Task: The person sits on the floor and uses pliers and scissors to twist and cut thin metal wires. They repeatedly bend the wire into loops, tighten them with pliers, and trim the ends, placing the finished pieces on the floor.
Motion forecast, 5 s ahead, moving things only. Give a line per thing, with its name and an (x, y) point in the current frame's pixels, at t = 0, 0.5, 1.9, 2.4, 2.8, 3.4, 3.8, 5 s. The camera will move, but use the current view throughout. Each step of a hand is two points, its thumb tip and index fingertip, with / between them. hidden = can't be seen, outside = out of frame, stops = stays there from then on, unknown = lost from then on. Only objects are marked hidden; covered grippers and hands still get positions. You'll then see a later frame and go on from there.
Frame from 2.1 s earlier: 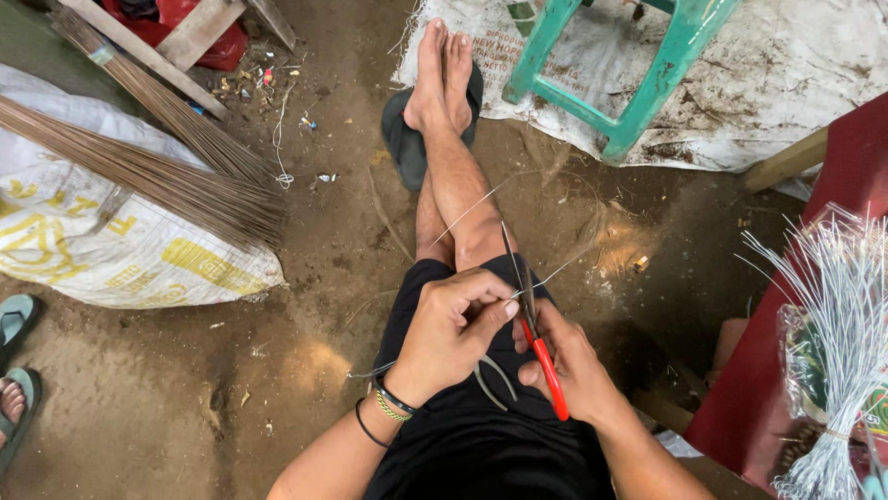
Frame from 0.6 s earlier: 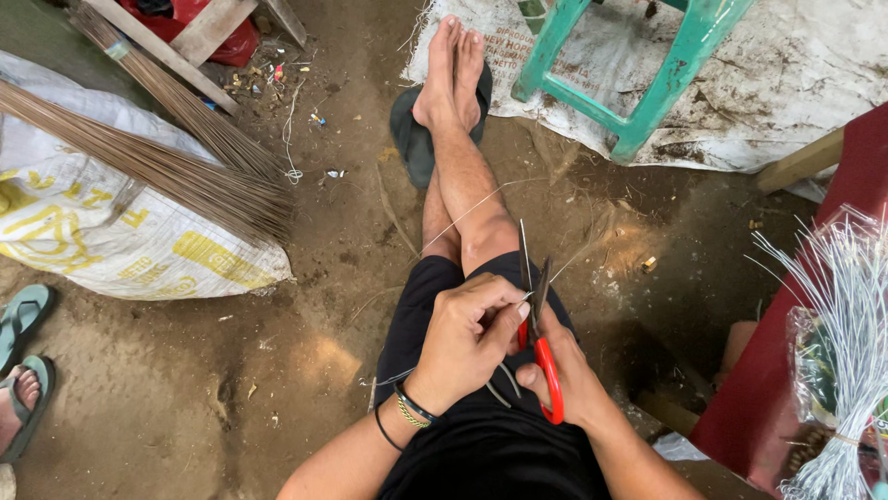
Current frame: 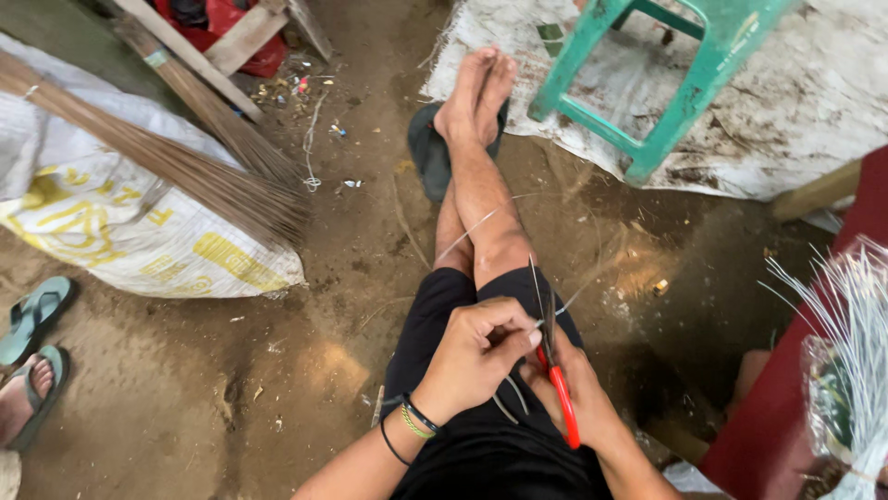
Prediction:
red-handled scissors: (552, 364) (535, 384) (663, 422) outside outside stops
bunch of thin wire strands: (536, 325) (514, 351) (480, 295) (412, 259) (339, 279) (438, 337) (491, 352) (564, 325)
left hand: (534, 336)/(529, 339) (508, 362)/(537, 333) (474, 308)/(491, 268) (410, 252)/(417, 206) (336, 221)/(331, 170) (352, 212)/(344, 180) (375, 208)/(375, 181) (570, 331)/(572, 303)
right hand: (523, 372)/(521, 326) (519, 402)/(506, 357) (636, 445)/(666, 417) (863, 465)/outside (831, 443)/(853, 412) (532, 445)/(519, 399) (541, 431)/(526, 422) (579, 421)/(563, 411)

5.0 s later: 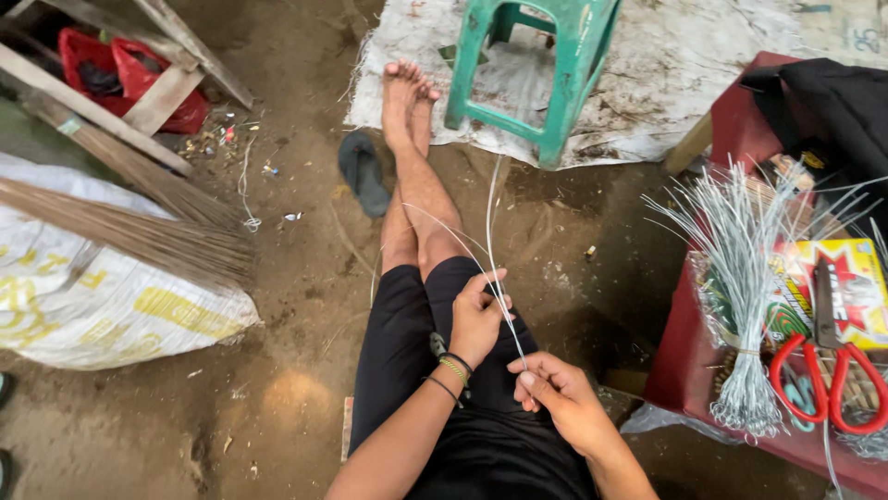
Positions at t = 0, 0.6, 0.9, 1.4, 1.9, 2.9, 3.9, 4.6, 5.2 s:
bunch of thin wire strands: (499, 294) (498, 301) (495, 292) (500, 296) (541, 296) hidden hidden hidden hidden
thin metal wire: (451, 232) (445, 237) (425, 229) (413, 231) (434, 235) (446, 230) (498, 342) (466, 307) (441, 334)
left hand: (507, 300)/(505, 275) (511, 298)/(512, 281) (510, 299)/(511, 281) (514, 296)/(512, 280) (512, 297)/(510, 279) (513, 297)/(513, 278) (495, 360)/(512, 343) (362, 321)/(368, 306) (414, 337)/(424, 318)
right hand: (526, 375)/(513, 372) (519, 379)/(506, 375) (516, 380)/(505, 375) (516, 377)/(506, 373) (560, 368)/(547, 362) outside (524, 287)/(504, 278) (581, 277)/(571, 270) (472, 349)/(462, 332)

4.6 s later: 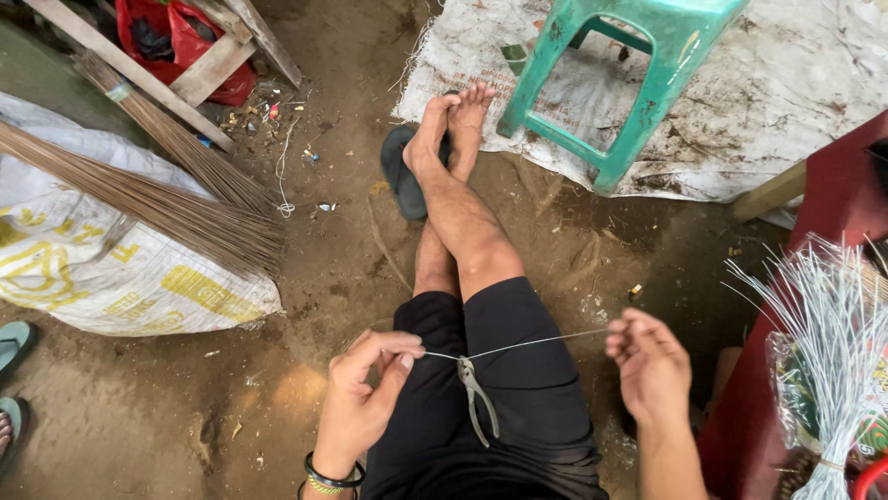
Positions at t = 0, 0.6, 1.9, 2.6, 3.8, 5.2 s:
thin metal wire: (513, 346) (490, 380) (504, 374) (516, 377) (467, 363) (466, 349)
left hand: (408, 355)/(418, 342) (461, 380)/(476, 362) (497, 367)/(502, 351) (518, 382)/(520, 370) (403, 322)/(411, 305) (366, 313)/(373, 301)
right hand: (637, 325)/(625, 315) (519, 398)/(511, 378) (523, 388)/(514, 386) (526, 390)/(523, 392) (518, 399)/(510, 392) (541, 370)/(551, 348)

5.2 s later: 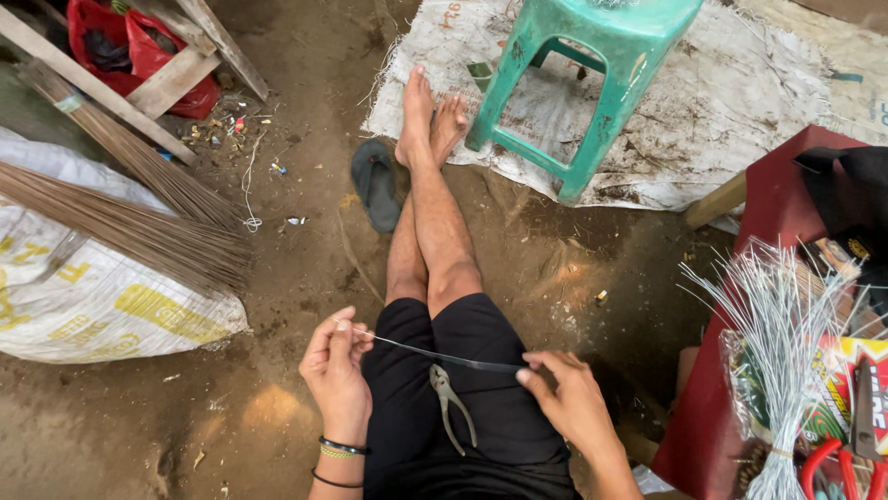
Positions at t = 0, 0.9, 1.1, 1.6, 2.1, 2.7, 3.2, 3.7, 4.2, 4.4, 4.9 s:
tied bundle of thin wires: hidden outside outside outside (515, 63) (509, 208) (528, 225) (477, 224) stops
thin metal wire: (444, 357) hidden hidden hidden hidden (619, 328) (457, 330) (424, 318) (414, 305) (411, 311) (430, 338)
left hand: (343, 323)/(349, 311) (487, 321)/(489, 313) (483, 329)/(486, 324) (482, 327)/(485, 321) (468, 274)/(472, 266) (503, 293)/(502, 305) (426, 375)/(415, 383) (423, 370)/(430, 346) (429, 369)/(429, 362) (434, 359)/(433, 356) (445, 356)/(445, 357)
right hand: (517, 375)/(527, 353) (638, 58)/(644, 60) outside outside (554, 157)/(556, 156) (531, 285)/(527, 289) (527, 263)/(529, 275) (505, 266)/(505, 271) (483, 265)/(487, 264) (493, 280)/(498, 273) (454, 366)/(451, 356)

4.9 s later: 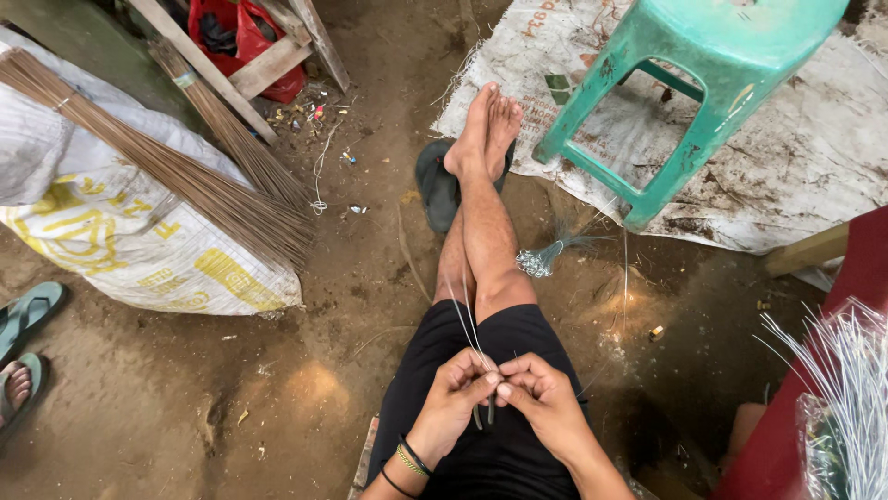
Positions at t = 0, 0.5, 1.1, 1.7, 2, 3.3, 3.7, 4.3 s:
thin metal wire: (480, 354) (480, 366) (485, 339) (573, 350) (541, 377) (528, 313) (540, 319) (548, 325)
left hand: (494, 374)/(494, 376) (454, 338)/(455, 343) (349, 308)/(351, 305) (375, 320)/(373, 317) (517, 388)/(512, 365) (521, 335)/(517, 295) (532, 344)/(534, 301) (544, 345)/(537, 330)
right hand: (500, 386)/(498, 375) (520, 398)/(517, 381) (605, 351)/(610, 339) (632, 347)/(641, 334) (566, 369)/(571, 348) (582, 343)/(584, 312) (584, 344)/(575, 322) (563, 359)/(563, 330)

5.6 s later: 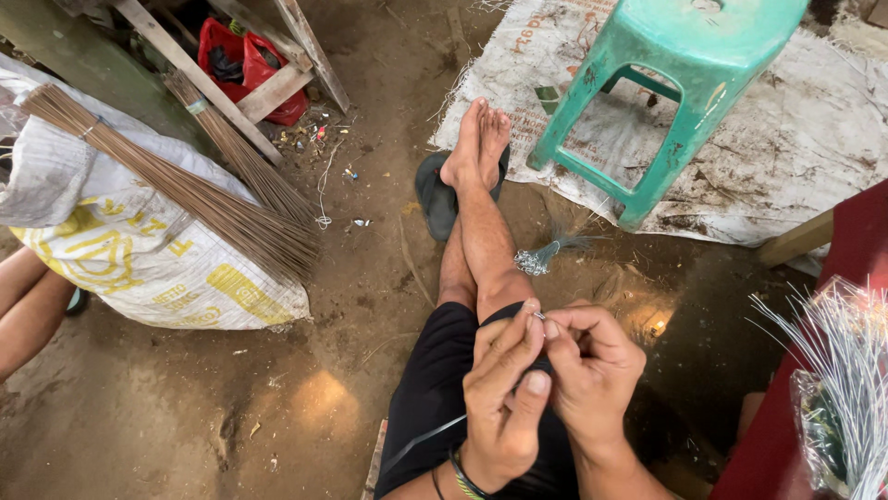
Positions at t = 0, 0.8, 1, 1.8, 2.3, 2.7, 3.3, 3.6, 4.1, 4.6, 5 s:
thin metal wire: (538, 317) (517, 330) (510, 332) (513, 365) (520, 344) (521, 334) (509, 323) (507, 319) (512, 329) (517, 317) (505, 327)
left hand: (543, 373)/(541, 325) (507, 331)/(493, 327) (501, 338)/(482, 336) (516, 369)/(519, 353) (513, 344)/(506, 344) (506, 348)/(512, 335) (509, 329)/(501, 325) (504, 314)/(499, 315) (519, 334)/(508, 326) (509, 337)/(509, 322) (510, 336)/(497, 328)
right hand: (548, 322)/(549, 322) (522, 337)/(527, 334) (512, 339)/(519, 339) (531, 361)/(530, 357) (520, 344)/(534, 344) (531, 332)/(541, 337) (516, 325)/(525, 332) (508, 331)/(524, 334) (527, 333)/(534, 333) (530, 320)/(540, 324) (520, 329)/(524, 333)

